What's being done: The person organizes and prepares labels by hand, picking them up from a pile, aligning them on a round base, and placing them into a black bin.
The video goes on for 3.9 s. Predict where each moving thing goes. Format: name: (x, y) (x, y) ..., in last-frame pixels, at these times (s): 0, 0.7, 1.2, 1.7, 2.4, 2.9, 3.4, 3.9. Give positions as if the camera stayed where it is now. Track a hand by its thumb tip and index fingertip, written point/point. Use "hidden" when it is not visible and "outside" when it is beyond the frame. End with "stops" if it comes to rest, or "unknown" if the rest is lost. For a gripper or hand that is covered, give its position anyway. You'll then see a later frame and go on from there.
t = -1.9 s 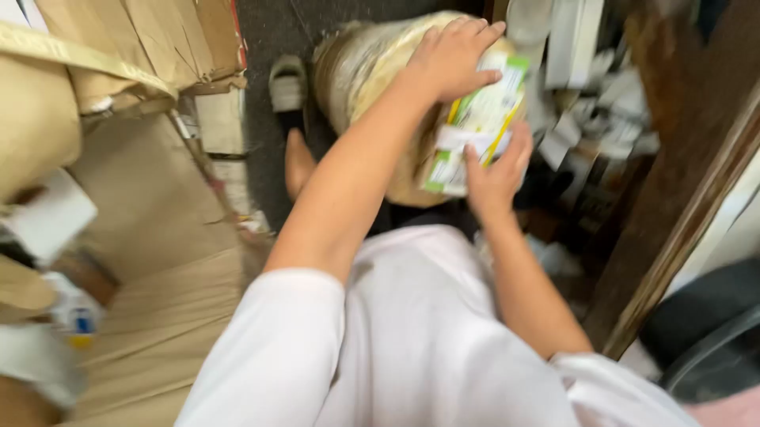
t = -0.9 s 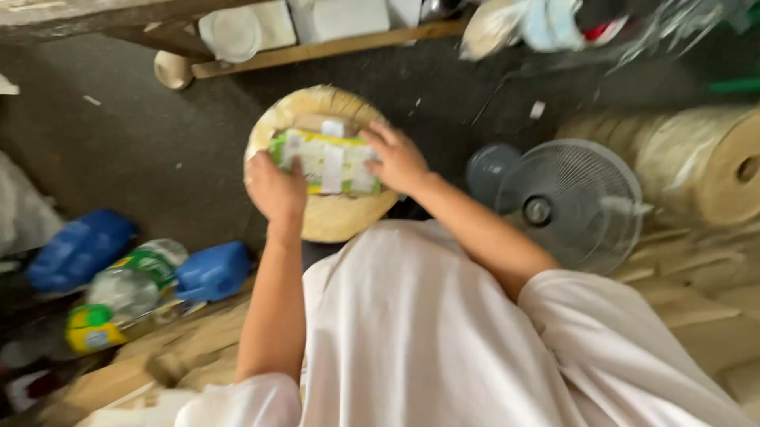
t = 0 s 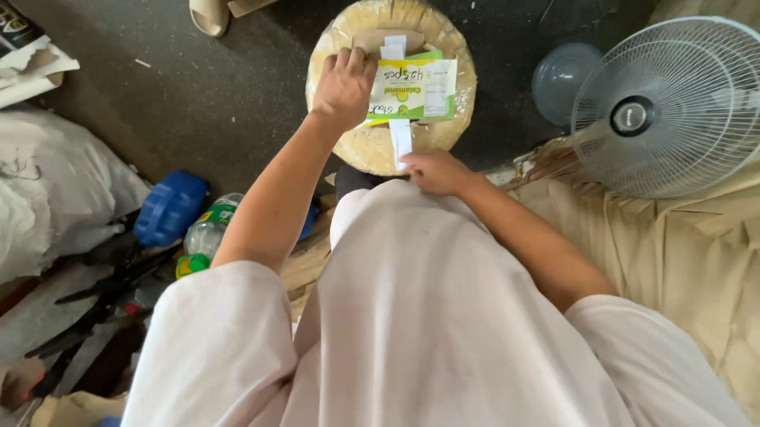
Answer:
thick stack of green and yellow labels: (401, 90) (379, 74) (377, 79) (386, 73) (368, 124) (332, 65) stops
torn brown cardboard piece: hidden (406, 106) (430, 113) (425, 112) hidden hidden hidden hidden
white paper band: (401, 142) (402, 68) stops
small bunch of calamansi labels: hidden hidden hidden hidden (318, 103) (424, 233) (438, 141) (473, 110)
left hand: (361, 91)/(371, 56) (376, 82)/(374, 63) (359, 80)/(361, 60) (362, 79)/(367, 55) (307, 137)/(299, 131) (449, 168)/(440, 174) (470, 102)/(458, 98) (476, 47)/(483, 72)
right hand: (412, 171)/(397, 154) (433, 81)/(424, 71) (444, 106)/(436, 91) (442, 105)/(431, 82) (409, 123)/(395, 102) (472, 192)/(489, 175) (473, 122)/(486, 107) (485, 78)/(513, 64)

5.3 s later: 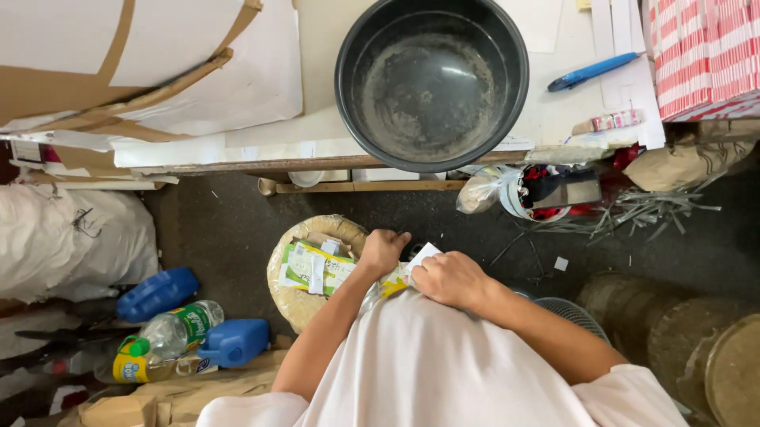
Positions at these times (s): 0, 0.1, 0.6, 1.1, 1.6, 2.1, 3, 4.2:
plastic-wrapped round roll: (321, 273) (321, 273) (321, 273) (321, 273) (321, 273) (324, 270) (455, 350) (478, 350)
thick stack of green and yellow labels: (318, 269) (318, 269) (318, 269) (330, 315) (328, 279) (315, 271) (455, 366) (473, 330)
white paper band: (316, 273) (316, 273) (316, 273) (316, 273) (326, 284) (309, 274) (451, 364) (466, 367)
small bunch of calamansi labels: (401, 273) (417, 277) (406, 203) hidden hidden hidden hidden hidden
left hand: (407, 236)/(395, 251) (332, 236)/(332, 245) (322, 194)/(343, 207) (291, 303)/(284, 284) (302, 279)/(280, 265) (295, 273)/(274, 242) (459, 349)/(490, 320) (454, 325)/(465, 327)
right hand: (417, 282)/(429, 280) (434, 285)/(451, 286) (411, 217)/(428, 201) (401, 276)/(406, 270) (368, 288)/(376, 276) (368, 239)/(367, 247) (488, 406)/(501, 403) (463, 407)/(471, 398)

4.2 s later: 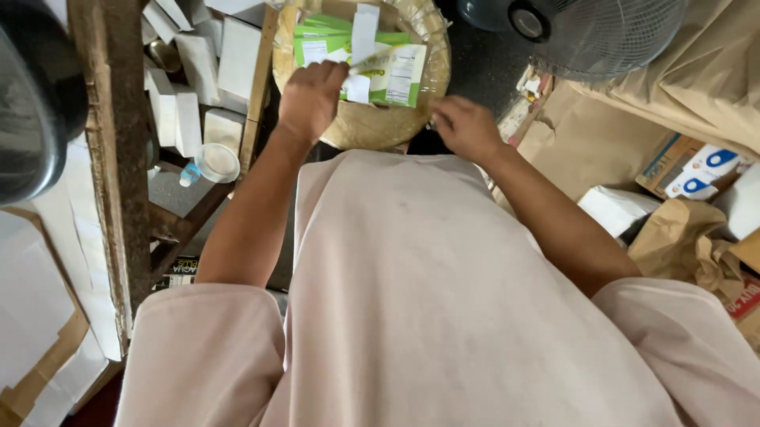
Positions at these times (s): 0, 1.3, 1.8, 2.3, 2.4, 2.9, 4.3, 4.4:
thick stack of green and yellow labels: (360, 62) (391, 76) (380, 72) (375, 65) (370, 64) (382, 62) (340, 84) (362, 82)
torn brown cardboard piece: hidden (470, 108) (498, 115) stops
white paper band: (362, 47) (362, 47) (362, 47) (387, 94) (380, 94) (388, 125) (353, 147) (353, 147)
small bunch of calamansi labels: hidden hidden hidden hidden hidden hidden (16, 105) outside
left hand: (336, 87)/(344, 74) (370, 119)/(375, 52) (364, 87)/(371, 41) (360, 79)/(369, 51) (359, 75)/(369, 48) (354, 73)/(367, 51) outside outside
right hand: (434, 118)/(432, 103) (485, 147)/(487, 115) (408, 78)/(412, 33) (389, 60)/(388, 19) (388, 61)/(384, 37) (407, 144)/(398, 125) (347, 20)/(350, 11) (392, 60)/(391, 38)

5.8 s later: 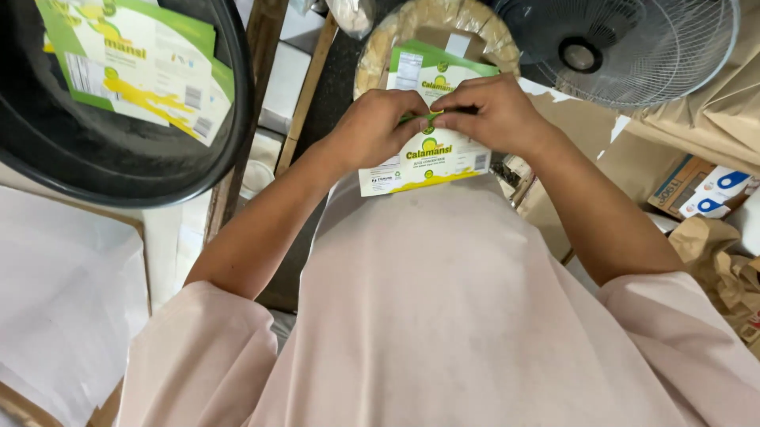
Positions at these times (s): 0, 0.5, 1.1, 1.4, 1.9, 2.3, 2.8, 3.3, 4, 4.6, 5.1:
thick stack of green and yellow labels: (442, 76) (442, 76) (442, 76) (442, 76) (442, 76) (442, 76) (442, 76) (442, 76) (427, 86) (427, 95) (427, 95)
small bunch of calamansi labels: (425, 154) (419, 163) (413, 157) (421, 183) (429, 185) (433, 193) (371, 74) (89, 80) (117, 94) stops
small bunch of calamansi labels: hidden hidden hidden hidden hidden hidden hidden hidden hidden (430, 162) (445, 111)
left hand: (426, 125)/(423, 117) (421, 129)/(417, 127) (423, 120)/(410, 121) (423, 118)/(413, 132) (415, 167)/(420, 159) (410, 128)/(414, 138) (291, 22)/(294, 17) (30, 154)/outside (411, 109)/(418, 93) (449, 133)/(444, 130) (418, 54)/(426, 67)
right hand: (442, 126)/(439, 112) (433, 142)/(435, 135) (429, 129)/(432, 122) (429, 139)/(441, 138) (442, 168)/(444, 164) (437, 181)/(448, 175) outside unknown

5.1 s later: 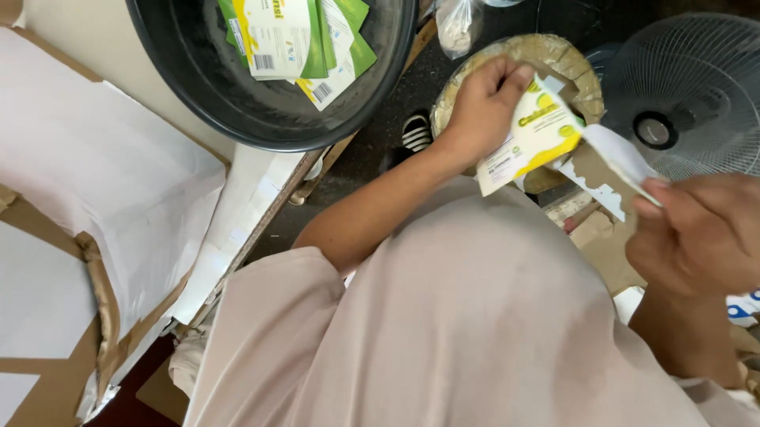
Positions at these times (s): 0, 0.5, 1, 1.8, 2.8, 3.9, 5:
thick stack of green and yellow labels: (529, 117) (529, 117) (518, 112) (545, 114) (522, 117) (541, 108) (541, 108)
small bunch of calamansi labels: (532, 136) (260, 3) (308, 23) stops
small bunch of calamansi labels: hidden hidden hidden hidden (549, 124) (600, 173) (744, 212)
left hand: (530, 78)/(531, 91) outside (305, 91)/(292, 77) (517, 129)/(533, 118) (470, 111)/(458, 102) (521, 136)/(519, 130) (509, 124)/(507, 128)
right hand: (636, 195)/(642, 191) (644, 143)/(653, 119) (533, 115)/(546, 90) (537, 143)/(549, 137) (545, 136)/(557, 128) (573, 166)/(589, 153) (615, 155)/(610, 148)

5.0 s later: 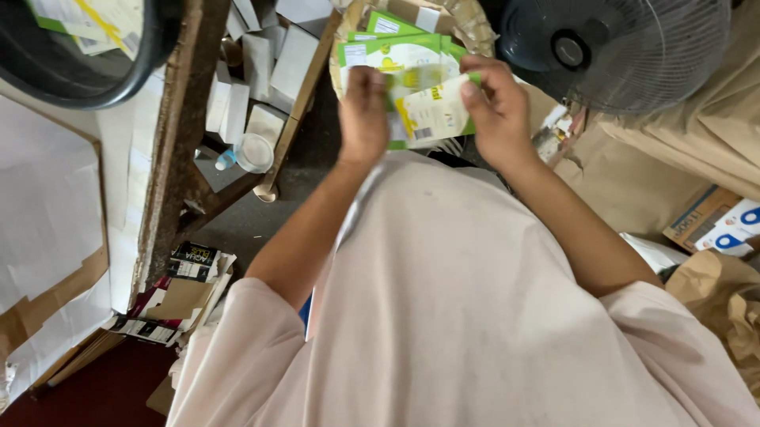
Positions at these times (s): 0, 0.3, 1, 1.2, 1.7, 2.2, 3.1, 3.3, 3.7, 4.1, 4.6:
thick stack of green and yellow labels: (401, 50) (401, 50) (374, 62) (368, 53) (322, 40) stops
small bunch of calamansi labels: (427, 109) (325, 127) outside stops
small bunch of calamansi labels: hidden hidden hidden hidden (366, 85) (379, 134) (364, 134) (368, 137) (370, 151) (316, 84) (354, 138)
left hand: (373, 75)/(376, 80) (383, 102)/(370, 68) (317, 85)/(310, 50) (356, 71)/(330, 37) (340, 69)/(339, 59) (373, 95)/(373, 91) (364, 99)/(363, 95) (370, 102)/(367, 98) (372, 88)/(368, 99) outside (358, 108)/(348, 100)
right hand: (467, 86)/(463, 80) (424, 74)/(425, 66) (407, 90)/(431, 38) (405, 91)/(436, 42) (398, 79)/(401, 66) (402, 108)/(398, 99) (379, 108)/(381, 98) (377, 115)/(391, 113) (377, 127)/(400, 129) (415, 181)/(443, 180) (366, 129)/(379, 117)

